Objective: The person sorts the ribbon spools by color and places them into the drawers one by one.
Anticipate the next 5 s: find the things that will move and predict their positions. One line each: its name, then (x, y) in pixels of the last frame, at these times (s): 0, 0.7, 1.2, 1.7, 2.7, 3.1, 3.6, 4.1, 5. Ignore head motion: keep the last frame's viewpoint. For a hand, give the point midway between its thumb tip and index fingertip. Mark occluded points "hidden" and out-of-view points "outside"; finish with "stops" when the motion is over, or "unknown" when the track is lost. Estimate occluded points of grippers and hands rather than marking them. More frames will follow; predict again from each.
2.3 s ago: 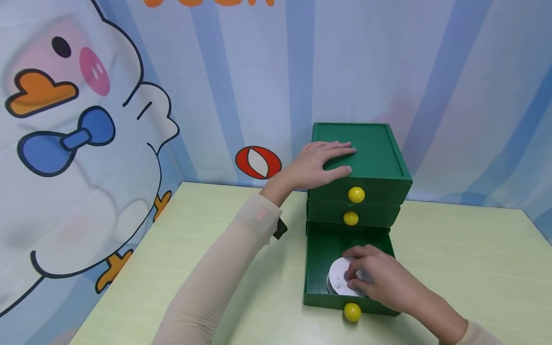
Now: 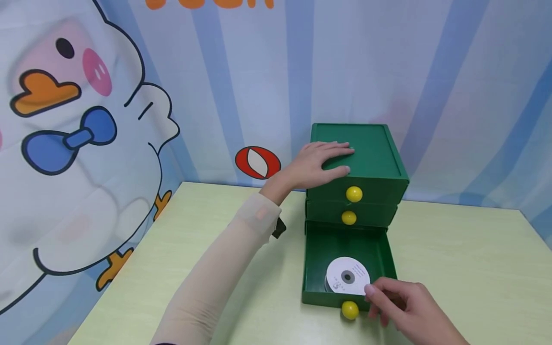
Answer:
white ribbon spool: (348, 277) (348, 277) (348, 277) (348, 277) (347, 259) (344, 251) (346, 241) (346, 233) (345, 225)
green drawer with yellow knob: (350, 270) (350, 270) (351, 270) (350, 269) (349, 258) (348, 253) (349, 248) (349, 243) (347, 236)
right hand: (357, 286) (353, 303) (342, 309) (337, 306) (337, 287) (337, 279) (338, 268) (337, 260) (338, 246)

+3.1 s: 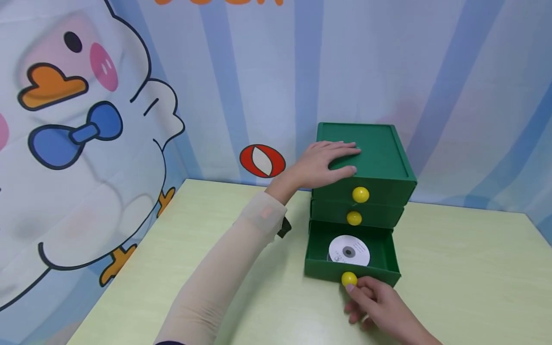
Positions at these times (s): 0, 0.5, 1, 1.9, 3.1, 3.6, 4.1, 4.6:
white ribbon spool: (348, 252) (350, 242) (350, 234) (349, 227) hidden hidden hidden hidden
green drawer with yellow knob: (352, 254) (353, 249) (353, 245) (352, 237) (351, 232) stops
right hand: (340, 280) (341, 269) (341, 261) (342, 247) (341, 239) stops

